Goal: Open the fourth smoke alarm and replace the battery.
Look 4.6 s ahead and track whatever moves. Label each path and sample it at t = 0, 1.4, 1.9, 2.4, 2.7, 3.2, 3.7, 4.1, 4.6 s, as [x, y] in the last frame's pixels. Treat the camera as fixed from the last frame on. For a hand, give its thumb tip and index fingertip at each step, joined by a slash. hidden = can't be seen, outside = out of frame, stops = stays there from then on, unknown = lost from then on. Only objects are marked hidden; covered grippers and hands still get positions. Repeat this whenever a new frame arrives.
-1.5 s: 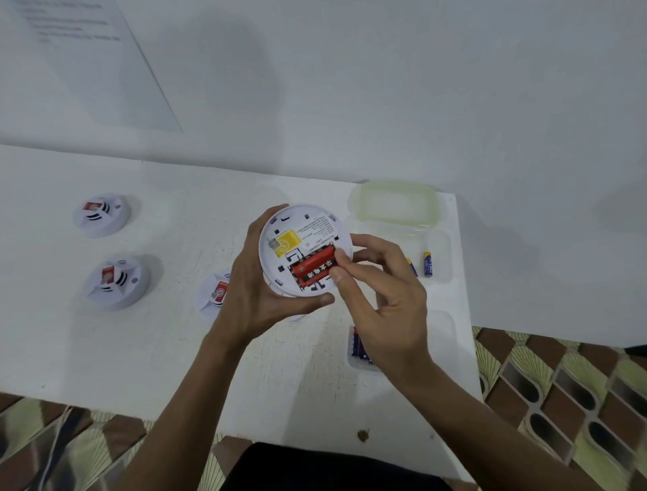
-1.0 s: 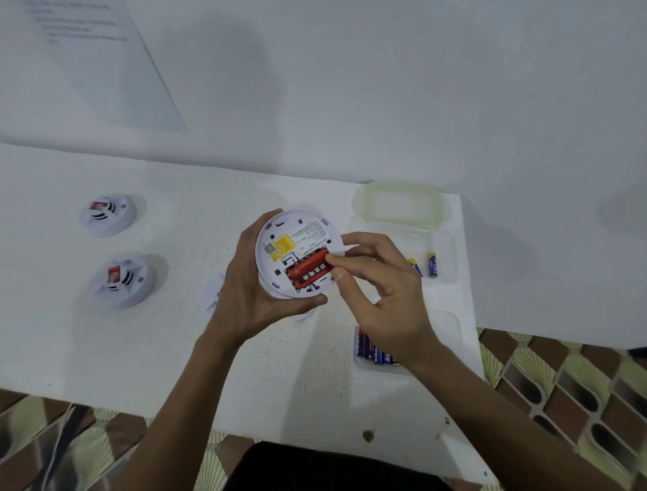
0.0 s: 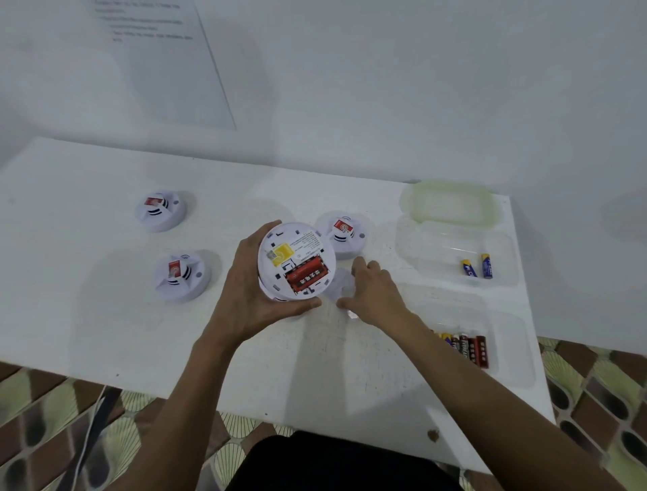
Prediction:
white round smoke alarm: [296, 261] [324, 263] [325, 259] [319, 256] [316, 254] [323, 250] [308, 253] [322, 266] [327, 272]
white plastic mounting plate: [344, 290] [328, 263] [330, 261] [322, 255] [320, 253] hidden hidden hidden hidden
left hand: [315, 296]/[280, 222] [341, 294]/[317, 229] [339, 284]/[306, 233] [340, 285]/[304, 227] [335, 278]/[312, 217] [346, 281]/[317, 199] [323, 289]/[314, 208] [318, 314]/[317, 228] [321, 315]/[321, 233]
right hand: [340, 298]/[354, 279] [313, 277]/[323, 246] [315, 269]/[326, 244] [346, 249]/[333, 237] [369, 256]/[343, 251] [339, 252]/[345, 195] [342, 257]/[335, 217] [359, 271]/[346, 230] [362, 275]/[351, 234]

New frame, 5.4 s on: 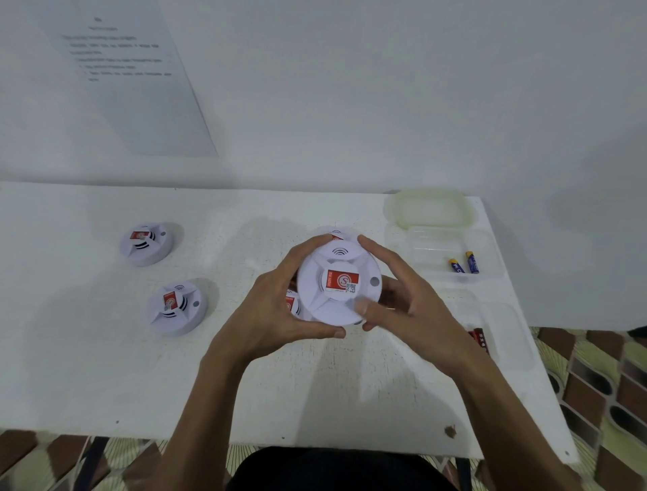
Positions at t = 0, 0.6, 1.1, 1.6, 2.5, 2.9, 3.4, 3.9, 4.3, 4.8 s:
white round smoke alarm: [340, 281] [342, 281] [342, 282] [341, 284] [342, 289] [341, 292] [332, 293] [286, 271] [247, 238] [248, 242]
left hand: [332, 321]/[325, 247] [344, 322]/[338, 235] [343, 324]/[334, 242] [341, 326]/[332, 243] [342, 330]/[332, 249] [341, 331]/[330, 252] [334, 330]/[322, 252] [285, 305]/[270, 230] [244, 265]/[235, 213] [243, 265]/[237, 225]
right hand: [355, 301]/[357, 239] [354, 322]/[359, 241] [354, 323]/[359, 244] [353, 324]/[359, 246] [350, 328]/[359, 249] [349, 330]/[359, 251] [341, 328]/[350, 252] [293, 306]/[304, 237] [250, 264]/[260, 214] [246, 261]/[257, 228]

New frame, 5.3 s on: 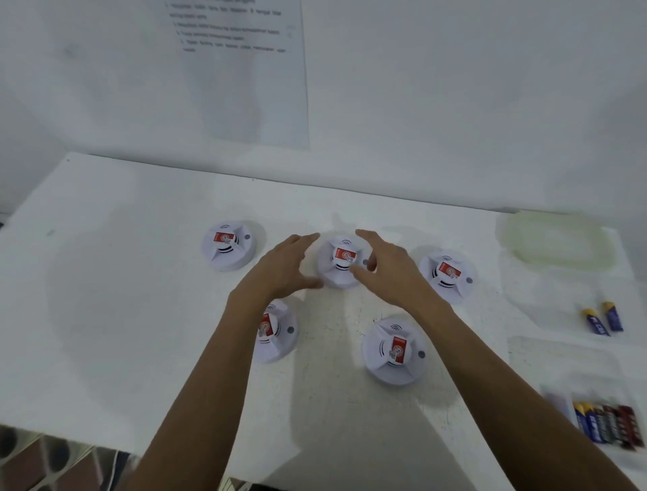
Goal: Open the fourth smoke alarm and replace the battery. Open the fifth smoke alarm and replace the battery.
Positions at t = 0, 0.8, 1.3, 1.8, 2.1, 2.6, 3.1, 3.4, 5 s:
white round smoke alarm: [228, 245] [231, 241] [298, 240] [461, 306] [549, 340] [618, 368] [595, 351] [591, 355] [589, 358]
white plastic mounting plate: hidden hidden hidden [477, 305] [563, 340] [616, 363] [615, 354] [622, 363] [529, 391]
left hand: [325, 282]/[316, 230] [246, 266]/[214, 222] [317, 280]/[288, 197] [478, 354]/[457, 259] [551, 393]/[540, 286] [627, 414]/[636, 320] [600, 395]/[602, 297] [590, 396]/[596, 302] [626, 408]/[562, 297]
right hand: [350, 263]/[356, 229] [268, 244]/[258, 241] [336, 237]/[327, 227] [481, 311]/[475, 289] [556, 360]/[574, 308] [581, 387]/[622, 316] [587, 386]/[613, 302] [592, 392]/[619, 321] [524, 371]/[509, 362]

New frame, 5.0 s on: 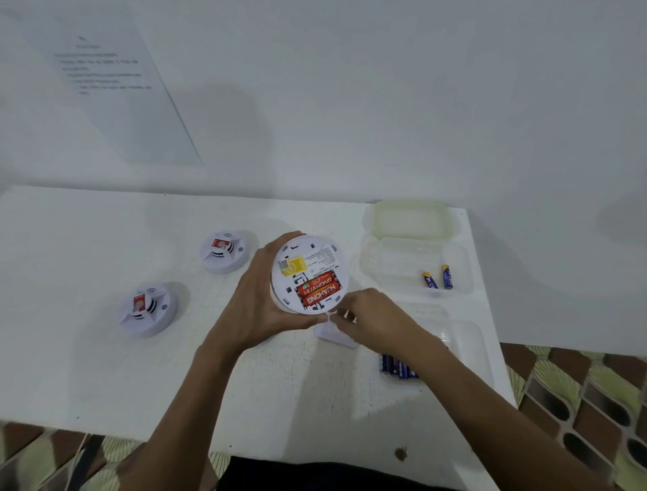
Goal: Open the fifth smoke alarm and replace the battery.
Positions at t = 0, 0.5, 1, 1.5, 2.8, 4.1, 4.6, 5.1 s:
white round smoke alarm: [309, 274] [319, 275] [330, 268] [340, 272] [336, 289] [333, 290] [336, 288] [336, 283]
red-orange AA battery: [321, 294] [329, 296] [338, 289] [351, 290] [385, 353] stops
red-orange AA battery: [316, 282] [328, 285] [339, 277] [350, 280] [349, 299] [340, 304] [359, 289] [400, 281]
left hand: [325, 304]/[305, 236] [331, 306]/[313, 234] [348, 298]/[327, 223] [354, 300]/[335, 235] [351, 315]/[332, 250] [347, 309]/[333, 244] [346, 315]/[332, 242] [351, 319]/[334, 245]
right hand: [331, 314]/[329, 311] [340, 288]/[348, 282] [349, 279]/[357, 275] [356, 285]/[369, 288] [400, 326]/[392, 327] [346, 297]/[328, 303] [354, 290]/[358, 290] [393, 284]/[402, 280]

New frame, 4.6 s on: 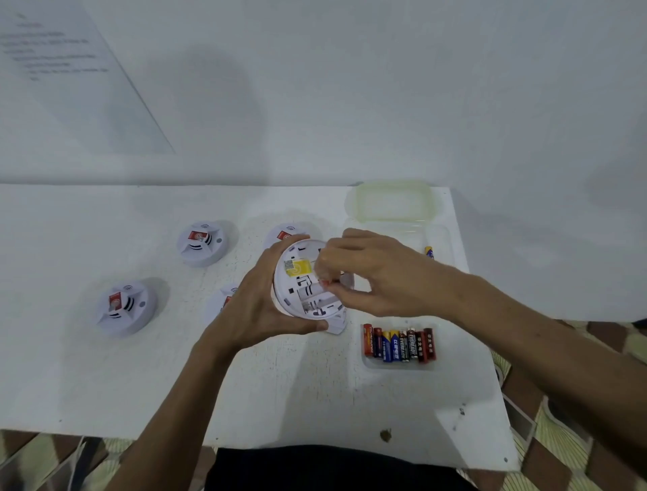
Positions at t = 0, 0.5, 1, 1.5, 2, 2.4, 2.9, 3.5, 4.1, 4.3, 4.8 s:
white round smoke alarm: [310, 278] [312, 272] [308, 273] [309, 271] [305, 266] [308, 263] [309, 263] [311, 263] [313, 257] [312, 258] [307, 261]
red-orange AA battery: [327, 281] [367, 273] [377, 337] stops
blue and yellow AA battery: [413, 264] [413, 264] [413, 264] [411, 259] [410, 256] [377, 238] [322, 265] [312, 275] [320, 267] [318, 266] [314, 269]
left hand: [321, 305]/[305, 231] [328, 309]/[309, 233] [324, 309]/[306, 233] [326, 303]/[308, 230] [321, 299]/[304, 225] [325, 296]/[307, 224] [325, 297]/[308, 222] [323, 295]/[309, 220] stops
right hand: [329, 279]/[333, 279] [369, 271]/[378, 267] [382, 325]/[381, 325] [404, 263]/[402, 265] [415, 260]/[408, 255] [380, 234]/[386, 225] [327, 269]/[320, 259] [332, 267]/[313, 271] [430, 246]/[419, 233] [443, 251]/[419, 243] [420, 262]/[414, 244]

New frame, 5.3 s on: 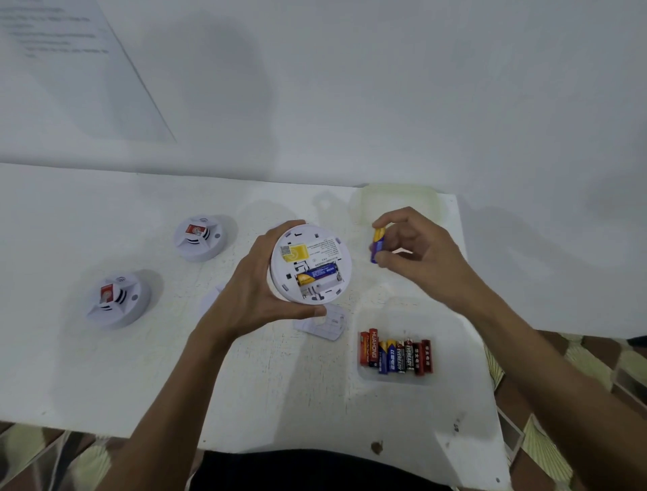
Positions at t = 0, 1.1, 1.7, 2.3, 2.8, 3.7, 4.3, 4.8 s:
white round smoke alarm: [310, 264] [302, 257] [303, 258] [282, 253] [258, 280] [255, 269] [277, 263] [273, 261]
white plastic mounting plate: [322, 322] [322, 322] [322, 322] [322, 322] [314, 322] [330, 249] [281, 260] [276, 261]
blue and yellow AA battery: [316, 273] [310, 266] [309, 269] [293, 260] [266, 288] [262, 277] hidden hidden
blue and yellow AA battery: [377, 245] [306, 308] [300, 307] [264, 303] [209, 340] [207, 305] hidden hidden
left hand: [323, 302]/[307, 224] [315, 288]/[294, 207] [314, 288]/[293, 209] [303, 300]/[268, 206] [278, 302]/[255, 235] [270, 296]/[251, 228] [269, 278]/[263, 240] [297, 295]/[261, 222]
right hand: [380, 258]/[375, 231] [331, 273]/[335, 269] [335, 270]/[331, 249] [294, 295]/[272, 270] [314, 314]/[316, 288] [325, 237]/[319, 239] [267, 277]/[277, 245] [263, 277]/[270, 248]

